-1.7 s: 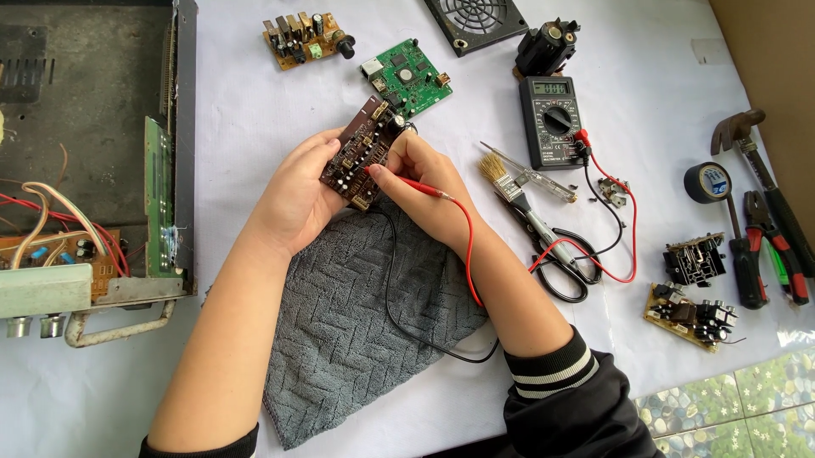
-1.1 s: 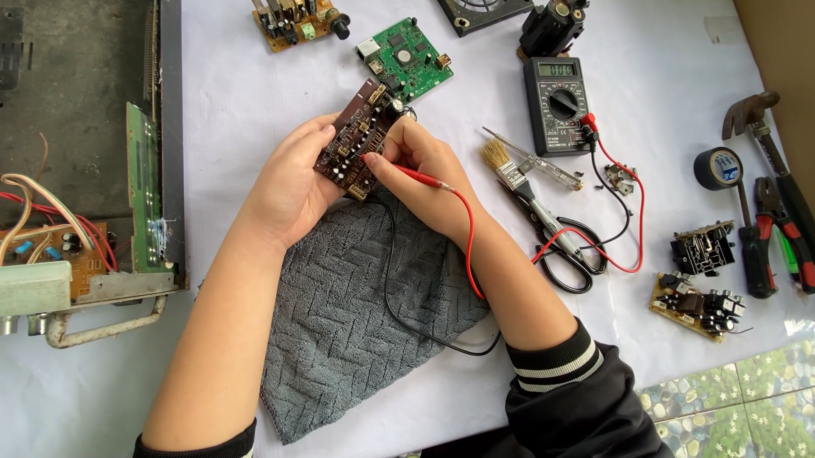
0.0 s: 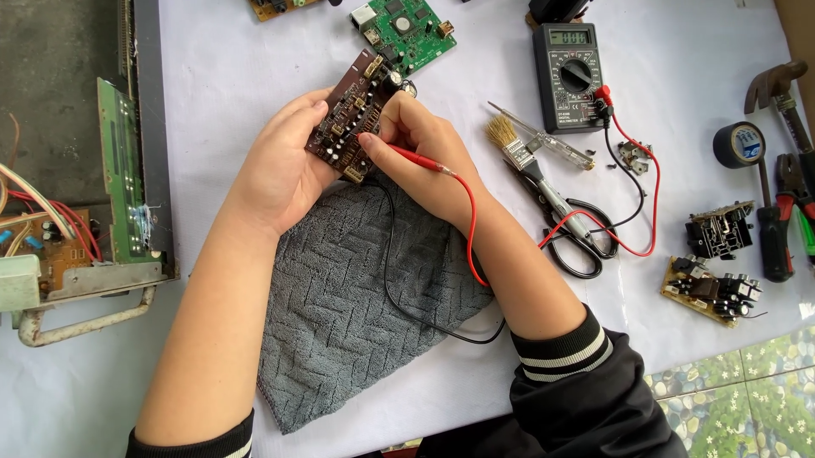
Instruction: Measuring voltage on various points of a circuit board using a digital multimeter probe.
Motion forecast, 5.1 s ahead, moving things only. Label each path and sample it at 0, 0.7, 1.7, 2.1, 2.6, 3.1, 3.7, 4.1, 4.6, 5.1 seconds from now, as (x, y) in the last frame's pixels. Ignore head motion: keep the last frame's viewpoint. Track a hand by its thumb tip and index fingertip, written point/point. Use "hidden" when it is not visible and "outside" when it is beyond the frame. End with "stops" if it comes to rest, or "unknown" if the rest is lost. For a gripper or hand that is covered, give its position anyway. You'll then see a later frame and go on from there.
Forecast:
brown circuit board: (355, 116) (357, 118) (358, 117) (349, 95) (332, 103) (354, 104) (352, 112) stops
red multimeter probe: (413, 158) (413, 160) (412, 159) (410, 141) (389, 137) (428, 123) (444, 129) (449, 111) (454, 103) (449, 100)
left hand: (319, 103)/(350, 87) (320, 107)/(353, 89) (320, 110)/(353, 93) (314, 89)/(343, 83) (291, 84)/(323, 77) (311, 79)/(346, 76) stops
right hand: (365, 140)/(387, 142) (365, 145)/(387, 146) (365, 146)/(387, 146) (359, 136)/(381, 135) (347, 130)/(365, 131) (382, 109)/(404, 113) (402, 128)/(440, 120) (423, 84)/(450, 104) (457, 62)/(462, 92) (452, 67)/(454, 90)

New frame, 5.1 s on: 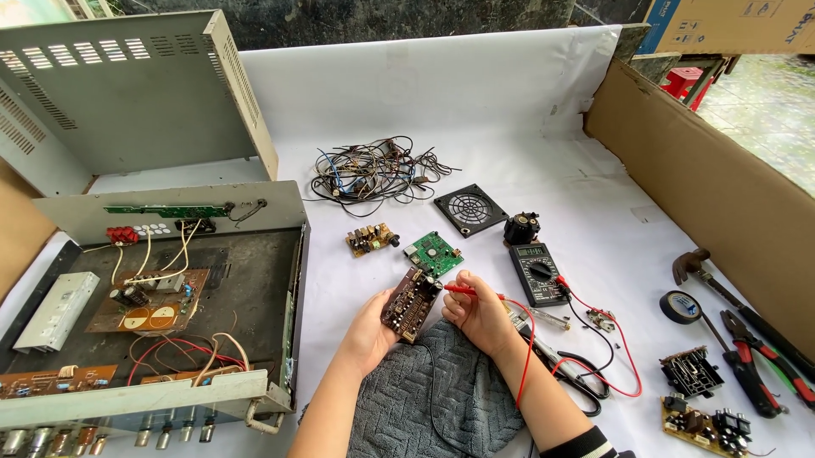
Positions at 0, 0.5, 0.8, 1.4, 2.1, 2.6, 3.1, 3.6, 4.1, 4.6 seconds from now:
right hand: (464, 273)/(468, 284) (464, 272)/(466, 284) (463, 271)/(467, 284) (464, 271)/(467, 283) (461, 273)/(465, 284) (460, 274)/(464, 285) (453, 279)/(457, 286) (450, 280)/(453, 288) stops

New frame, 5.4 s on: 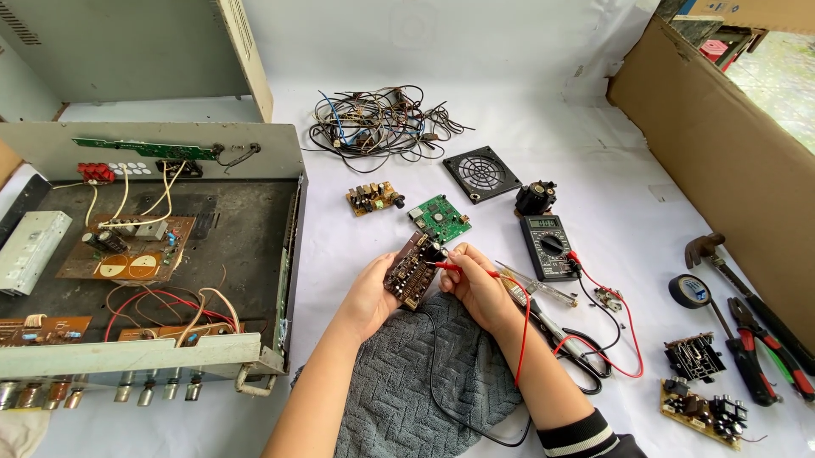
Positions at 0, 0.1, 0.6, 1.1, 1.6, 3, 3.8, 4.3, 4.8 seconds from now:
right hand: (454, 251)/(457, 261) (454, 251)/(457, 261) (454, 252)/(457, 262) (454, 252)/(457, 262) (453, 252)/(457, 262) (451, 254)/(455, 264) (438, 262)/(444, 276) stops

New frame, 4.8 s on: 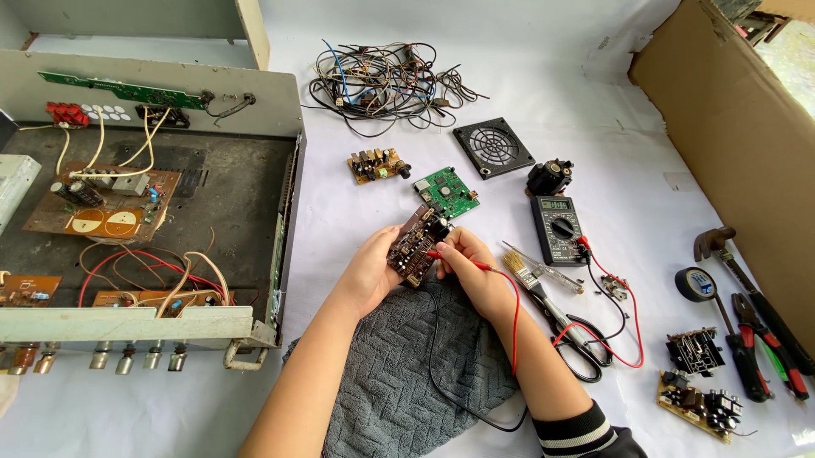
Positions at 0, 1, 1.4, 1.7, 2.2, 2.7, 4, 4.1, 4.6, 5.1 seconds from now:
left hand: (396, 227)/(416, 225) (395, 228)/(415, 225) (396, 233)/(411, 226) (398, 233)/(411, 225) (421, 235)/(437, 226) (420, 233)/(444, 225) (417, 232)/(435, 220) (418, 230)/(432, 218) (402, 234)/(427, 229) (416, 232)/(435, 220)
right hand: (439, 244)/(443, 256) (438, 244)/(443, 257) (436, 246)/(444, 257) (427, 256)/(440, 262) stops

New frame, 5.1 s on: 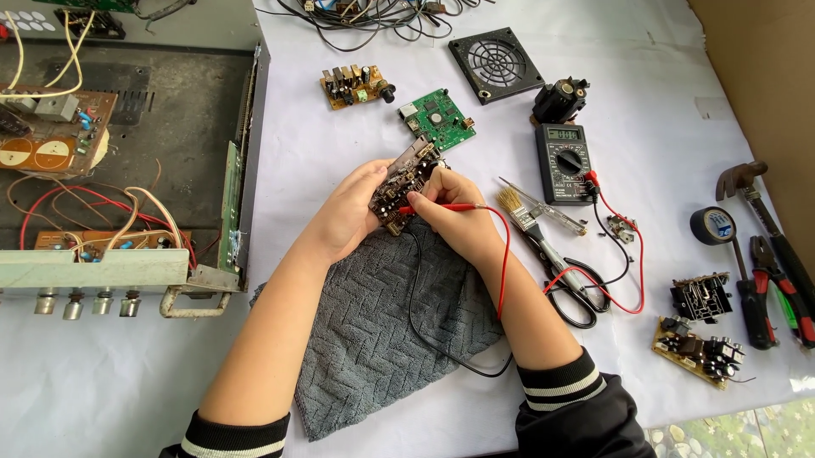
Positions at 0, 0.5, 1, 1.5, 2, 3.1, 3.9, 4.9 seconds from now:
left hand: (395, 169)/(420, 156) (392, 168)/(419, 157) (382, 165)/(406, 161) (381, 165)/(406, 162) (379, 165)/(405, 161) stops

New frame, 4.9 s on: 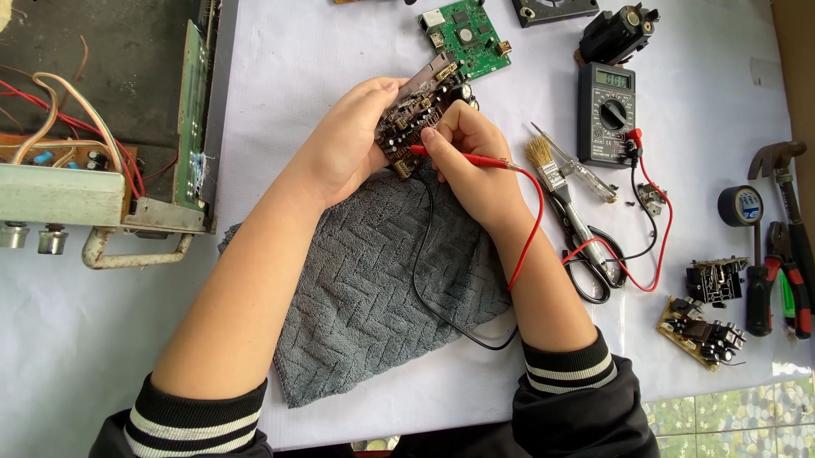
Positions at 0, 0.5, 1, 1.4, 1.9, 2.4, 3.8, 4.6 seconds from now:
brown circuit board: (422, 113) (419, 116) (418, 117) (417, 118) (417, 120) (414, 124) (402, 138) (403, 150)
left hand: (388, 88)/(424, 86) (388, 90)/(425, 89) (388, 92)/(424, 88) (387, 94)/(422, 90) (387, 94)/(422, 93) (385, 97)/(421, 95) (392, 102)/(431, 116) (372, 137)/(404, 142)

